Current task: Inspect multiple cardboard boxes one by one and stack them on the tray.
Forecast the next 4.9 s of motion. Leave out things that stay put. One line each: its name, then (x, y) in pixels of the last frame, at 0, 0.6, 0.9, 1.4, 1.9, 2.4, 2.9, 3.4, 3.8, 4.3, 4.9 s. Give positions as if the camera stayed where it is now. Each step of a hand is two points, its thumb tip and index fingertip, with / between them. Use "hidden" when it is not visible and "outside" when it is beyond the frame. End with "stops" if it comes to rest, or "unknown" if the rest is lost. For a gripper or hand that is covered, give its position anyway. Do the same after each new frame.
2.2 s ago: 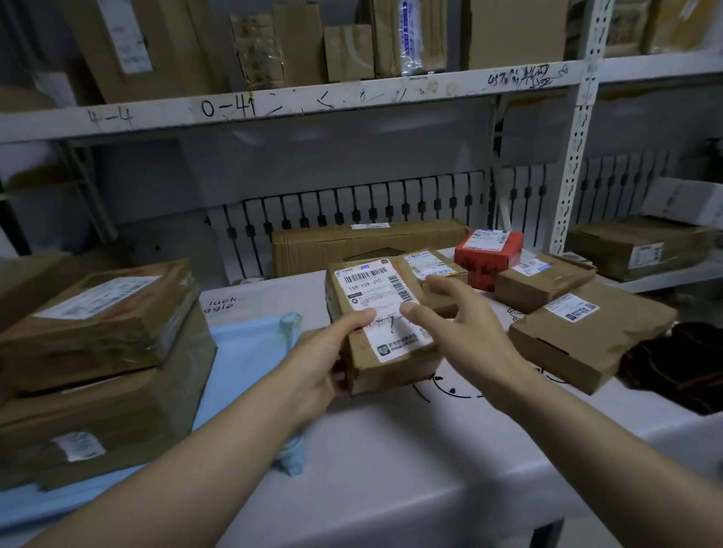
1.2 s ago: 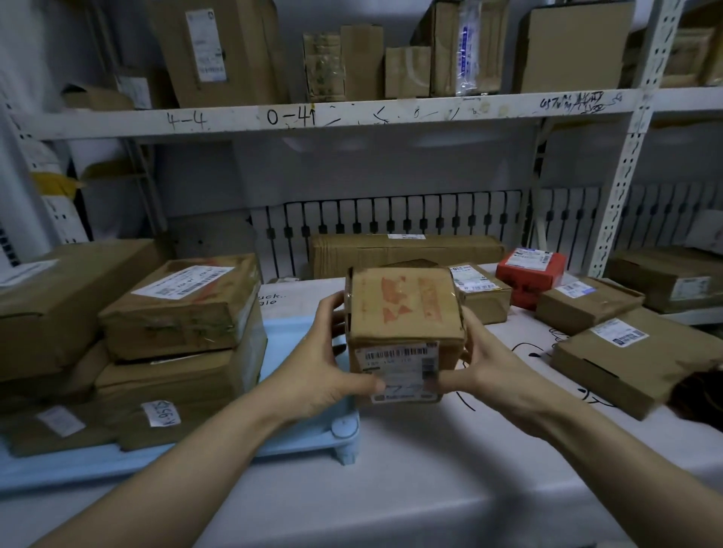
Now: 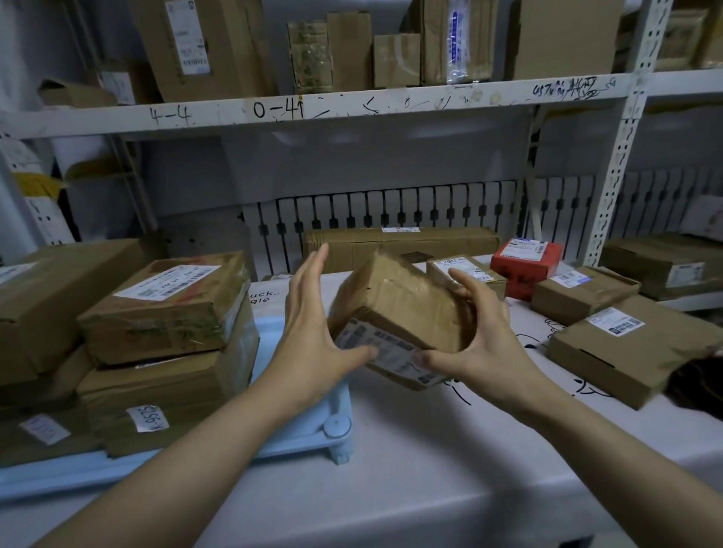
taped cardboard box with red print: (401, 320) (412, 317) (413, 314) (414, 319) (409, 316) (407, 314) (407, 314) (418, 317) (408, 310) (401, 307) (391, 301)
left hand: (379, 347)/(329, 243) (412, 370)/(401, 266) (397, 365)/(381, 272) (388, 374)/(369, 282) (402, 368)/(392, 261) (375, 368)/(353, 281) (389, 358)/(358, 250) (412, 370)/(402, 274) (387, 368)/(360, 274) (386, 366)/(356, 276) (387, 365)/(366, 293)
right hand: (416, 360)/(443, 269) (405, 362)/(438, 255) (424, 361)/(465, 260) (426, 371)/(437, 293) (423, 366)/(426, 280) (432, 360)/(464, 263) (441, 365)/(459, 276) (428, 369)/(438, 269) (426, 365)/(463, 257) (424, 359)/(441, 265) (423, 344)/(453, 258)

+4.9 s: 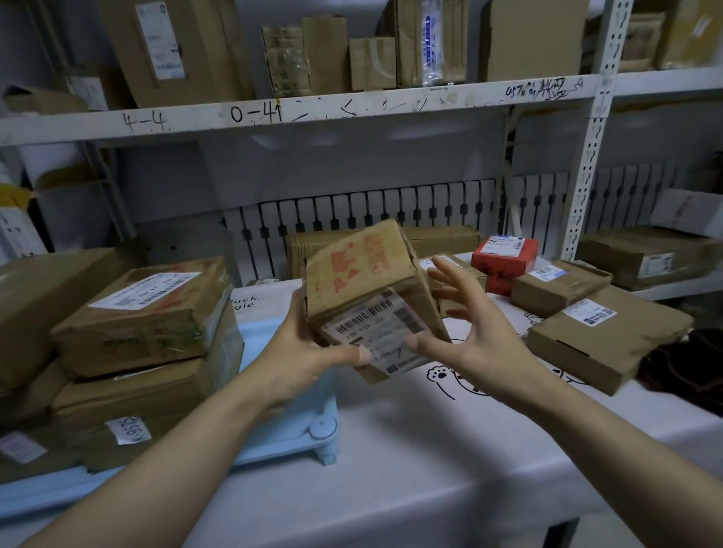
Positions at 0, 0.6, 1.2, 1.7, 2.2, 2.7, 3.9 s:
taped cardboard box with red print: (373, 301) (361, 308) (394, 323) (376, 278) (302, 252) (151, 241) (111, 258)
light blue plastic tray: (249, 356) (249, 356) (249, 356) (249, 356) (249, 356) (249, 356) (228, 407)
left hand: (369, 364)/(347, 294) (338, 341)/(351, 308) (331, 343)/(356, 305) (368, 327)/(330, 248) (256, 235)/(291, 257) (116, 376)/(99, 321) (41, 487)/(26, 499)
right hand: (404, 342)/(431, 256) (402, 319)/(415, 274) (433, 285)/(404, 306) (460, 255)/(406, 287) (343, 242)/(331, 248) (143, 192)/(172, 226) (314, 371)/(309, 362)

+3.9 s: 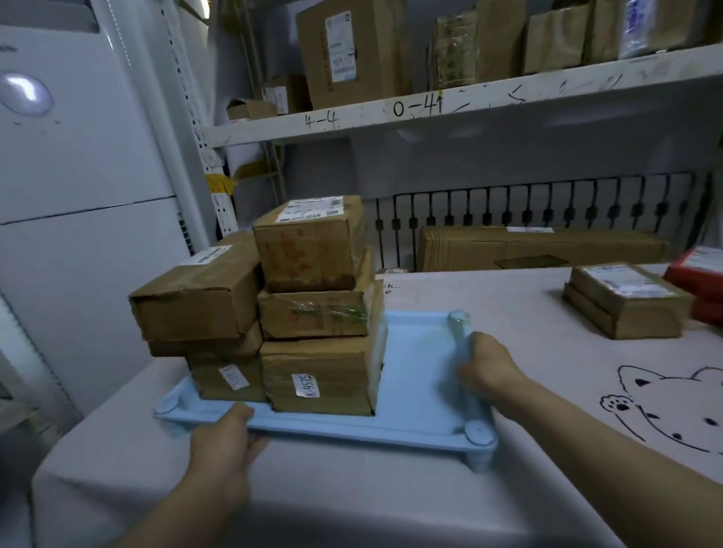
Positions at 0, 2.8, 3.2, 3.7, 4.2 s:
light blue plastic tray: (390, 384) (398, 359) stops
flat cardboard box with 12V4A barcode label: hidden (493, 314) (498, 314) (560, 360) (544, 339)
left hand: (253, 410)/(240, 416) (406, 376)/(395, 374) (503, 339)/(502, 337) (561, 347)/(554, 349) (545, 340)/(530, 328)
right hand: (468, 369)/(461, 359) (501, 328)/(535, 303) (500, 340)/(541, 310) (567, 397)/(611, 364) (598, 367)/(621, 335)

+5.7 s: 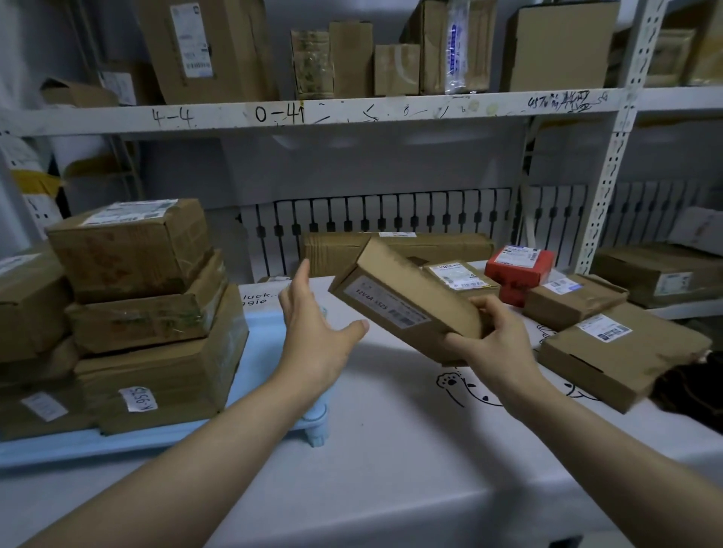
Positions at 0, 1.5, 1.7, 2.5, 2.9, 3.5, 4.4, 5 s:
flat cardboard box with 12V4A barcode label: (409, 303) (406, 299) (395, 295) (390, 336) (398, 330) (400, 301) (388, 330) (406, 319)
left hand: (366, 319)/(307, 258) (360, 334)/(357, 296) (361, 326)/(343, 284) (356, 341)/(375, 301) (343, 341)/(359, 299) (369, 330)/(369, 292) (330, 342)/(360, 317) (362, 350)/(356, 301)
right hand: (440, 339)/(452, 310) (417, 344)/(422, 312) (415, 337)/(417, 305) (403, 351)/(406, 288) (433, 351)/(437, 313) (413, 323)/(445, 260) (452, 345)/(414, 323) (454, 301)/(426, 326)

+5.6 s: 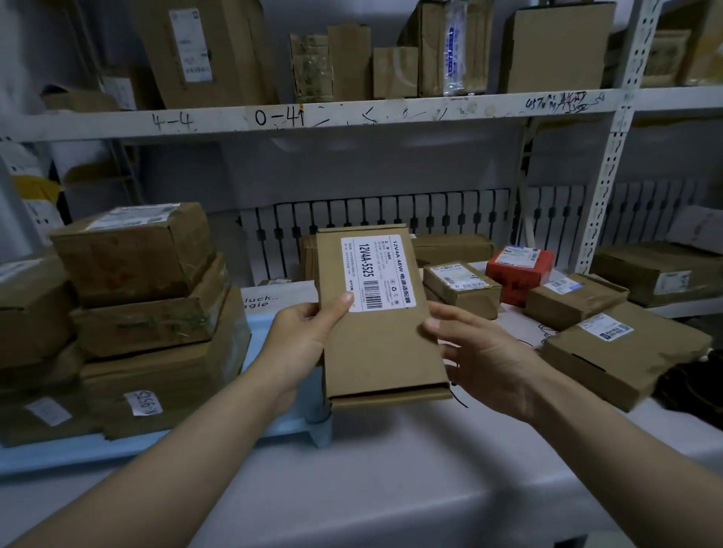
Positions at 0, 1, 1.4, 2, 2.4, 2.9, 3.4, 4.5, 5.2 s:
flat cardboard box with 12V4A barcode label: (378, 316) (140, 164) outside (56, 261) (61, 260) (28, 260) stops
flat cardboard box with QR code label: (625, 351) (625, 351) (625, 351) (625, 351) (625, 351) (625, 351) (625, 351) (633, 350) (548, 373)
left hand: (352, 293)/(360, 310) (12, 146)/outside outside outside outside (99, 351)/(76, 340) (397, 379)/(403, 374) (574, 343)/(539, 336) (482, 345)/(463, 353)
right hand: (423, 330)/(408, 310) (128, 131)/(141, 150) outside outside (35, 305)/(7, 252) (195, 349)/(188, 323) (454, 376)/(446, 377) (598, 378)/(635, 375) (557, 377)/(581, 379)

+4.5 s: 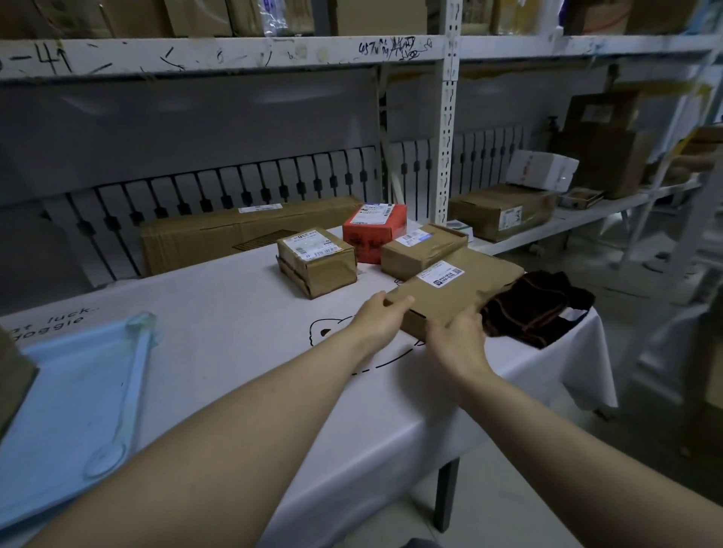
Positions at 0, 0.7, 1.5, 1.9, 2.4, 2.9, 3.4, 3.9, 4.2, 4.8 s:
flat cardboard box with QR code label: (454, 292) (375, 336) (172, 320) (142, 312) (174, 300) (123, 290) (144, 301) (149, 325) (134, 322) (141, 317)
left hand: (410, 294)/(387, 293) (321, 318)/(302, 331) (156, 355)/(173, 337) (135, 354)/(134, 321) (144, 365)/(128, 325) (143, 352)/(118, 309) (142, 328)/(104, 264) (149, 345)/(172, 306) (123, 341)/(138, 310) (162, 333)/(171, 279)
right hand: (434, 324)/(465, 312) (393, 335)/(420, 328) (253, 344)/(239, 307) (250, 344)/(229, 313) (255, 343)/(223, 308) (250, 312)/(236, 282) (255, 312)/(246, 271) (229, 334)/(218, 285) (245, 323)/(262, 234) (194, 329)/(191, 286)

